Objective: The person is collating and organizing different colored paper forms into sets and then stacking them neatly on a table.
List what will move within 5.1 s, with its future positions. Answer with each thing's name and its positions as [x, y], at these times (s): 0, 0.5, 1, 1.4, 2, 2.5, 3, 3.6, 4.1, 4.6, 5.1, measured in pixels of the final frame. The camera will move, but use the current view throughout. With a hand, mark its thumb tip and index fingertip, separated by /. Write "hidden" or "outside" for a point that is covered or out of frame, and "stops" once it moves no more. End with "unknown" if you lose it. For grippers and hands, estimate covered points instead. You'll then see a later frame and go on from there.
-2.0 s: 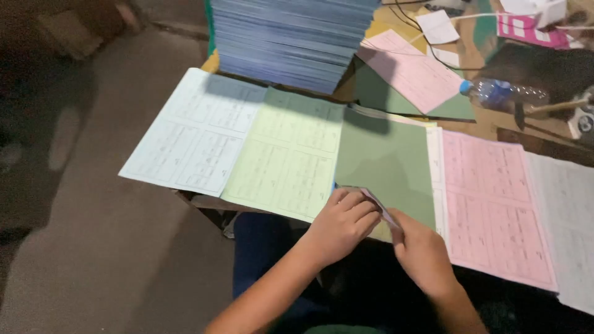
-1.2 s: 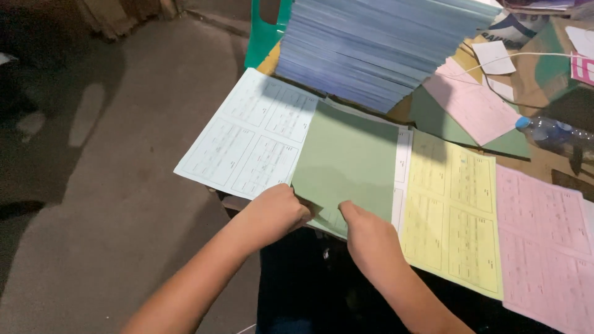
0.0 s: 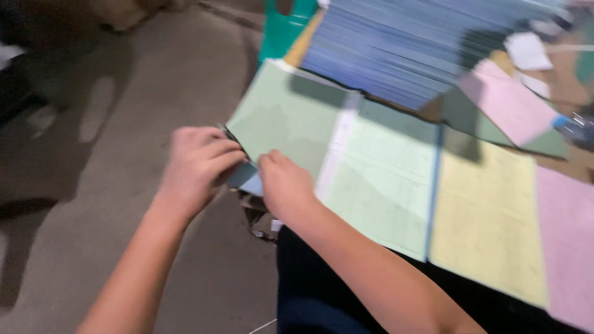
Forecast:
bundle of forms with green cover sheet: [292, 125] outside outside outside outside outside outside [504, 217] [514, 187] [386, 176] [301, 71]
left hand: [241, 162]/[244, 158] [517, 286]/[538, 280] outside outside outside [552, 322]/[541, 316] [526, 286]/[531, 272] [484, 278]/[472, 279] [355, 251]/[345, 226] [355, 216]/[352, 224] [237, 196]/[241, 172]
right hand: [262, 175]/[266, 171] outside outside outside outside outside outside [482, 287]/[483, 258] [559, 220]/[538, 203] [386, 233]/[382, 221] [293, 146]/[287, 147]

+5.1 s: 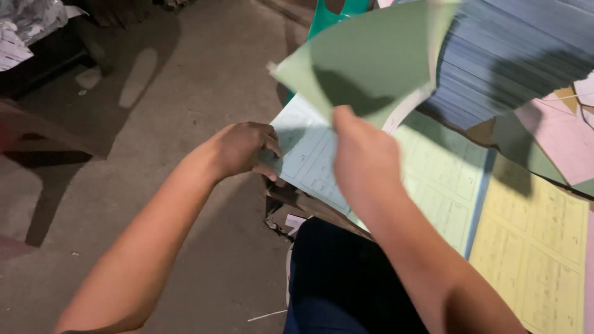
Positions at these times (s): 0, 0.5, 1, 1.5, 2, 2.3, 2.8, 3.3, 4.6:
bundle of forms with green cover sheet: [371, 60] [331, 116] [579, 165] outside outside outside outside outside outside
left hand: [275, 177]/[281, 155] [288, 151]/[278, 154] [549, 284]/[564, 276] outside outside outside outside outside [474, 309]/[470, 277]
right hand: [346, 135]/[341, 135] [302, 172]/[306, 168] outside outside outside outside outside outside outside

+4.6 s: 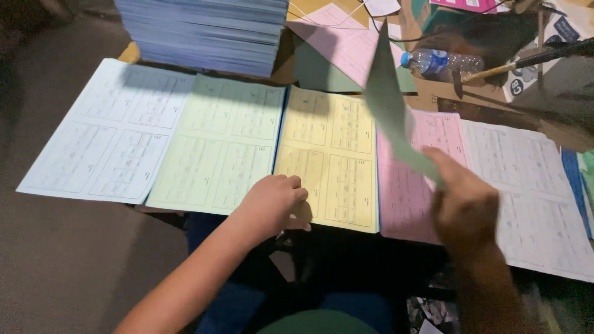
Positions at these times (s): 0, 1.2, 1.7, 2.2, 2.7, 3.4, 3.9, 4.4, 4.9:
bundle of forms with green cover sheet: [392, 107] [201, 71] [205, 136] [197, 139] [27, 57] [92, 122] [210, 75] outside [538, 190]
left hand: [306, 231]/[294, 207] [196, 219]/[190, 205] [190, 214]/[177, 211] [166, 184]/[164, 202] [72, 198]/[64, 183] [53, 191]/[40, 191] [226, 175]/[229, 156] [513, 258]/[512, 253] [506, 259]/[501, 260]
right hand: [434, 176]/[426, 149] [239, 142]/[246, 148] [226, 192]/[224, 187] [214, 205]/[217, 184] [81, 132]/[74, 135] [78, 190]/[92, 176] [306, 109]/[297, 113] outside [566, 260]/[543, 243]

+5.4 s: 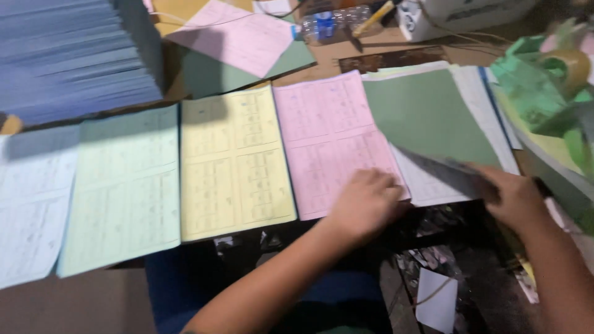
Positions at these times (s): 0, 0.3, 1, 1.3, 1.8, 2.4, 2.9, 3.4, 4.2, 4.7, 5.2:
bundle of forms with green cover sheet: [436, 121] [353, 107] [323, 141] [323, 146] [320, 142] [310, 147] [254, 103] [204, 162] [89, 189] [84, 189] outside
left hand: [410, 205]/[397, 197] [330, 220]/[318, 207] [323, 215]/[319, 216] [318, 218]/[317, 219] [316, 206]/[317, 205] [298, 204]/[303, 200] [230, 241]/[210, 224] [200, 227]/[194, 234] [111, 270]/[95, 271] [38, 255]/[27, 246] outside
right hand: [484, 194]/[470, 163] [413, 178]/[400, 155] [380, 205]/[343, 185] [378, 207]/[337, 189] [382, 214]/[348, 179] [361, 212]/[341, 183] [286, 185]/[294, 153] [243, 225]/[243, 200] [134, 231]/[123, 226] [116, 219]/[133, 208] [4, 240]/outside

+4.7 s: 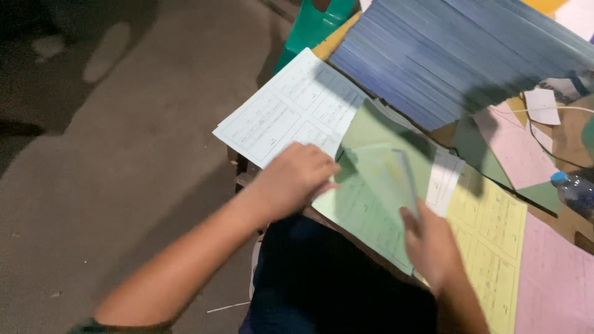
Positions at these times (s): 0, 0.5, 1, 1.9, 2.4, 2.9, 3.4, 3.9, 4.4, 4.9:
bundle of forms with green cover sheet: [390, 167] [310, 95] [293, 99] outside outside outside outside outside outside outside
left hand: [337, 188]/[337, 174] [246, 156]/[244, 145] [225, 150]/[226, 150] [517, 293]/[527, 288] outside outside outside outside outside outside
right hand: [404, 215]/[404, 212] [299, 141]/[292, 133] [284, 160]/[288, 167] outside outside outside outside outside outside outside

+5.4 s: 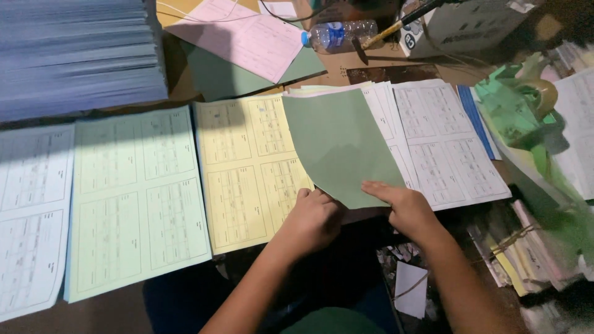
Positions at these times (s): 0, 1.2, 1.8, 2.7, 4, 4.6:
bundle of forms with green cover sheet: [343, 147] [343, 136] [240, 158] [238, 168] [117, 127] [108, 201]
left hand: [343, 226]/[335, 218] [292, 226]/[282, 228] [246, 245]/[227, 244] [229, 236]/[213, 263] [132, 290]/[113, 281] [91, 285]/[80, 307]
right hand: [395, 202]/[361, 186] [389, 187]/[395, 192] [294, 224]/[266, 204] [282, 243]/[267, 209] [202, 183]/[188, 174] [173, 252]/[163, 248]

